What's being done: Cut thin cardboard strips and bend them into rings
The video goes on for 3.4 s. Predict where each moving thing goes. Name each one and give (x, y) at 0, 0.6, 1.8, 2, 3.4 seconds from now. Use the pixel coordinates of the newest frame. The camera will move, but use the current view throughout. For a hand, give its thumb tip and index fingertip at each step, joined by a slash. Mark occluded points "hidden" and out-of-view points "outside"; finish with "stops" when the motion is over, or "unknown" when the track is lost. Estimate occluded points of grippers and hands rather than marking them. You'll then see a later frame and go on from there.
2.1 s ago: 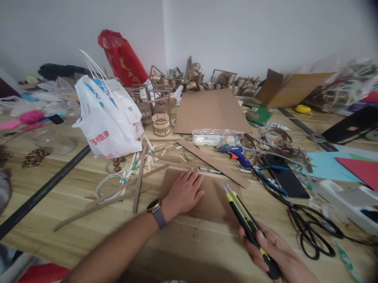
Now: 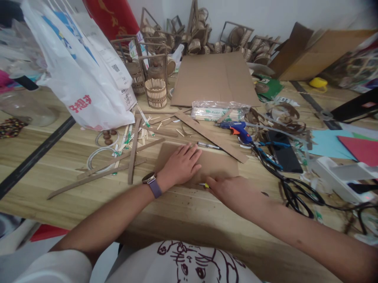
yellow and black utility knife: (209, 186) (209, 188) (207, 186) (207, 186) (219, 191)
left hand: (200, 166)/(200, 151) (203, 170)/(204, 157) stops
right hand: (215, 187)/(212, 187) (221, 187)/(210, 186) (219, 186)/(210, 186) (220, 184)/(211, 186) (235, 190)/(220, 187)

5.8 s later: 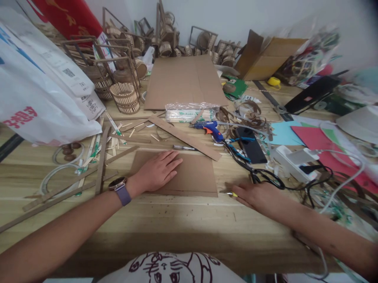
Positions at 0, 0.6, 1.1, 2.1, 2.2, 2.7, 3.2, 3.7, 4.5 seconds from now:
yellow and black utility knife: hidden (191, 193) (198, 194) (225, 179) stops
black smartphone: (251, 145) (251, 145) (251, 145) (251, 145) (251, 145) (250, 144) (291, 147) (278, 150) (276, 146)

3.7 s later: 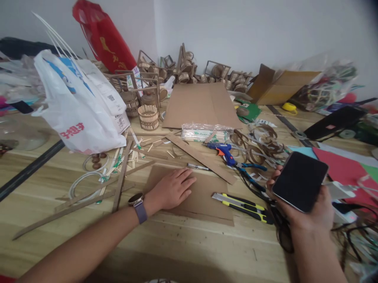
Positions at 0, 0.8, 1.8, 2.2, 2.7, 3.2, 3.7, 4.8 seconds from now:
yellow and black utility knife: (242, 207) (242, 207) (242, 207) (242, 207) (242, 207) (242, 207) (237, 206) (181, 215)
black smartphone: (300, 181) (298, 175) (268, 168) (265, 164) (262, 161) stops
right hand: (317, 181)/(294, 164) (316, 171)/(293, 164) (280, 155)/(264, 162) unknown

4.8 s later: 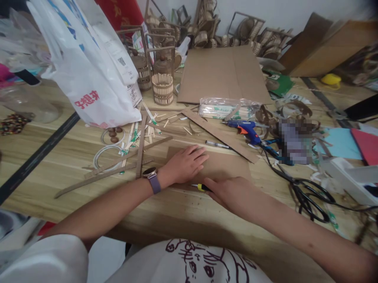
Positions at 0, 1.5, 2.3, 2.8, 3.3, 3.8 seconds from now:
yellow and black utility knife: (207, 189) (215, 190) (243, 195) (253, 194) (232, 191) (210, 188)
right hand: (213, 190)/(210, 190) (231, 189)/(221, 191) (256, 195)/(237, 191) (251, 193)/(247, 195) unknown

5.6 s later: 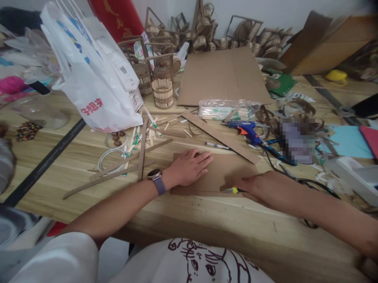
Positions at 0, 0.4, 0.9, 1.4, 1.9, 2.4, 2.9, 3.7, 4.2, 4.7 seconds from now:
yellow and black utility knife: (240, 191) (204, 190) (199, 190) (199, 190) (196, 191) (202, 191) (198, 191) (192, 191) (195, 192) (237, 193)
right hand: (240, 190)/(231, 189) (210, 190)/(209, 192) (212, 188)/(205, 191) (212, 188)/(206, 191) (211, 189)/(201, 189) (218, 189)/(208, 191) unknown

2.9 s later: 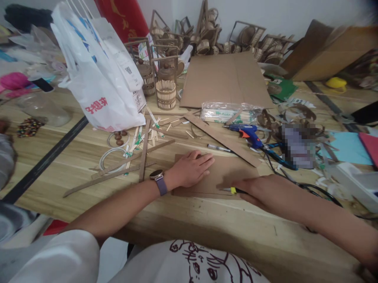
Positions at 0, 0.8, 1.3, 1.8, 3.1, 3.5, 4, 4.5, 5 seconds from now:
yellow and black utility knife: (199, 193) (194, 193) (197, 194) (238, 196) (188, 192) (196, 193) (209, 194) (187, 192) (185, 192)

